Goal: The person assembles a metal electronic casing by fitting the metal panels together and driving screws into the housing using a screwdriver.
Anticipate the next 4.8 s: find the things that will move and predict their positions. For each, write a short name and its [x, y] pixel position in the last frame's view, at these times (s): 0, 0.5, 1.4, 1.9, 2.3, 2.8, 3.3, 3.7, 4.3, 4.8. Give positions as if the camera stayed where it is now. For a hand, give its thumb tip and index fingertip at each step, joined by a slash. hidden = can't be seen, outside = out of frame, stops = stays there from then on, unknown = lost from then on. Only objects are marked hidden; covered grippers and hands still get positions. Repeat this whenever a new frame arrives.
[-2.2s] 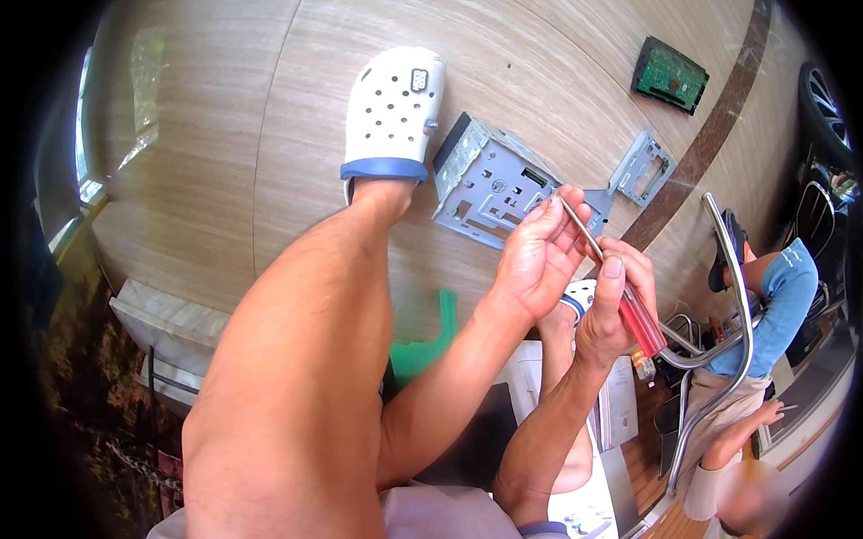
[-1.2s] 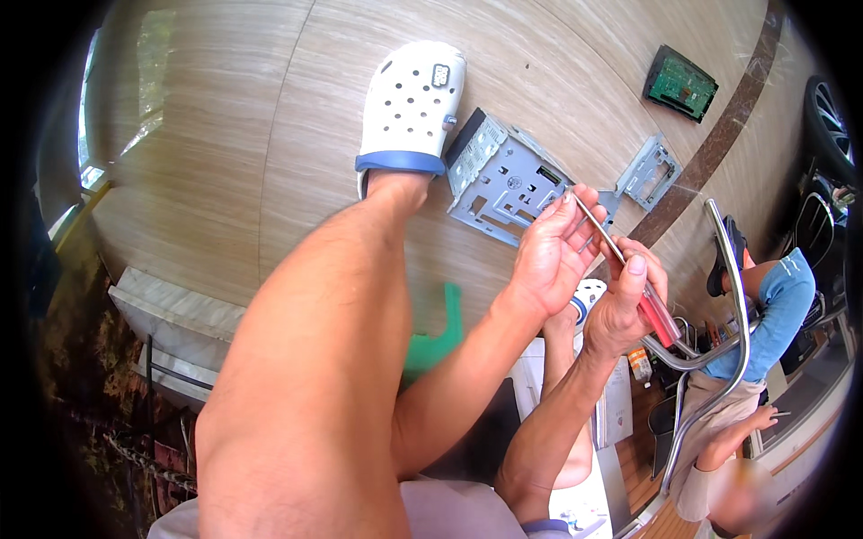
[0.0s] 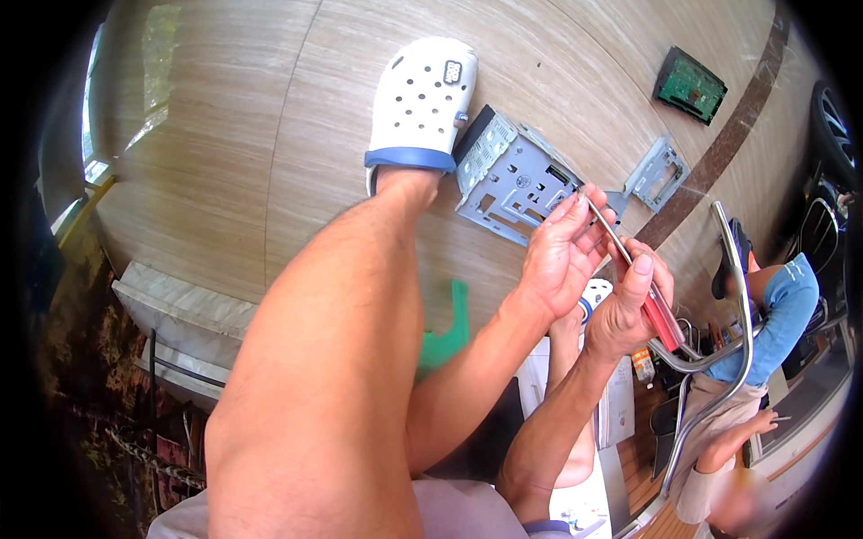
red-handled screwdriver: [639, 279] [641, 277] [641, 279] [640, 280] [645, 273] [646, 272] [649, 268] [651, 265] [651, 260] [654, 255]

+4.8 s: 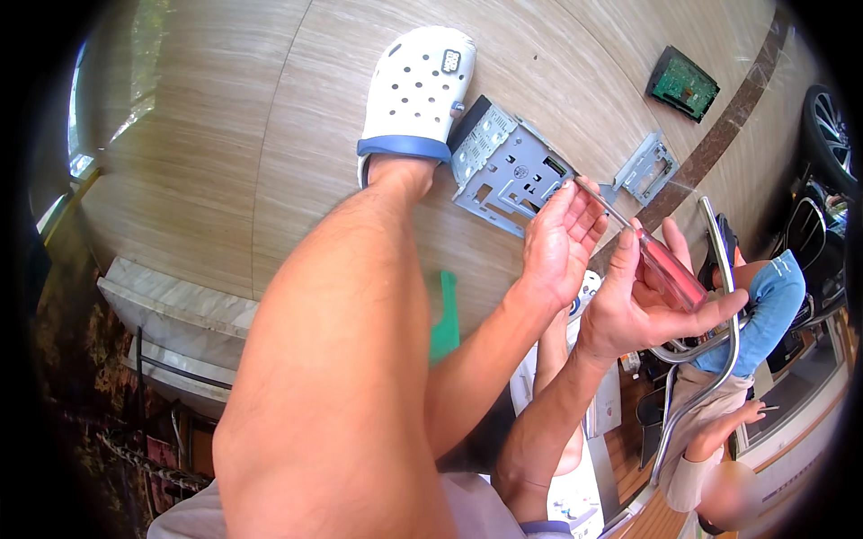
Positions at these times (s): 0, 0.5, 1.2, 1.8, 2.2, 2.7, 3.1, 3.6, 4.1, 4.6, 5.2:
red-handled screwdriver: [647, 247] [646, 250] [637, 254] [637, 260] stops
left hand: [565, 182]/[581, 182] [564, 184]/[579, 180] [579, 191]/[584, 177] [594, 202]/[609, 197] [598, 195]/[611, 207] [598, 193]/[607, 207] [591, 195]/[608, 194] [589, 191]/[610, 195] [599, 197]/[610, 203] [599, 196]/[602, 212] [598, 196]/[605, 211]
right hand: [631, 231]/[734, 280] [641, 259]/[707, 277] [646, 265]/[684, 268] [646, 266]/[690, 274] [636, 275]/[688, 273] [633, 283]/[681, 276] [637, 272]/[676, 265] [644, 272]/[691, 267] [637, 276]/[684, 268] [640, 277]/[694, 269] [631, 280]/[688, 274]

